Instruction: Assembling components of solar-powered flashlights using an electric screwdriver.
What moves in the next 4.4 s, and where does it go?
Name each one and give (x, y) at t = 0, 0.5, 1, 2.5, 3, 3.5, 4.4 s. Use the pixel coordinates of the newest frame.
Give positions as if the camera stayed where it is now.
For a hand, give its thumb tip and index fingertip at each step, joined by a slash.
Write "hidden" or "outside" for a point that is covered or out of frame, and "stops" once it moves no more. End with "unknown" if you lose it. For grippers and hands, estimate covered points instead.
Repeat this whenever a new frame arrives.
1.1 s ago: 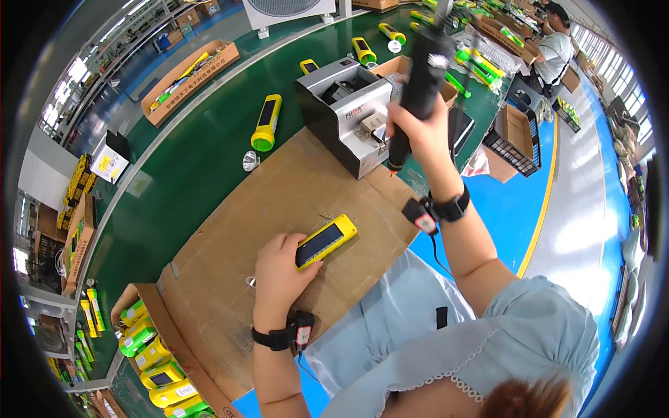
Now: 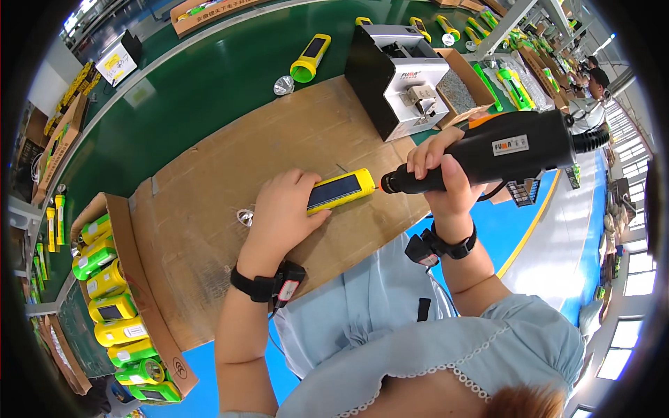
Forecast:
black electric screwdriver: (486, 154) (455, 152) (497, 143) (455, 111) (449, 105) (416, 97) (493, 73)
left hand: (323, 211)/(317, 183) (326, 213)/(319, 186) (324, 215)/(316, 185) (320, 213)/(319, 187) (321, 213)/(319, 187) (322, 214)/(319, 185) (318, 204)/(331, 184)
right hand: (442, 158)/(440, 148) (407, 157)/(420, 131) (467, 134)/(487, 100) (417, 119)/(434, 77) (409, 116)/(425, 76) (380, 124)/(387, 87) (469, 60)/(490, 50)

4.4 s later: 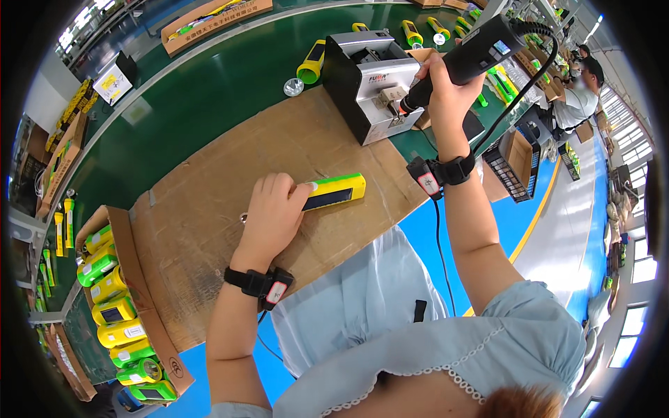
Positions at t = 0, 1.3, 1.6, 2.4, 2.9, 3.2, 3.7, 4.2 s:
black electric screwdriver: (460, 65) (396, 153) (387, 152) (372, 159) (486, 103) (471, 72) (429, 131) (373, 128)
left hand: (300, 208)/(309, 189) (317, 217)/(304, 194) (318, 217)/(305, 195) (317, 217)/(307, 196) (310, 220)/(304, 198) (301, 225)/(300, 201) stops
right hand: (433, 55)/(455, 42) (343, 182)/(357, 111) (334, 181)/(348, 114) (313, 193)/(325, 135) (459, 90)/(485, 61) (445, 61)/(468, 45) (394, 134)/(410, 90) (326, 146)/(328, 152)

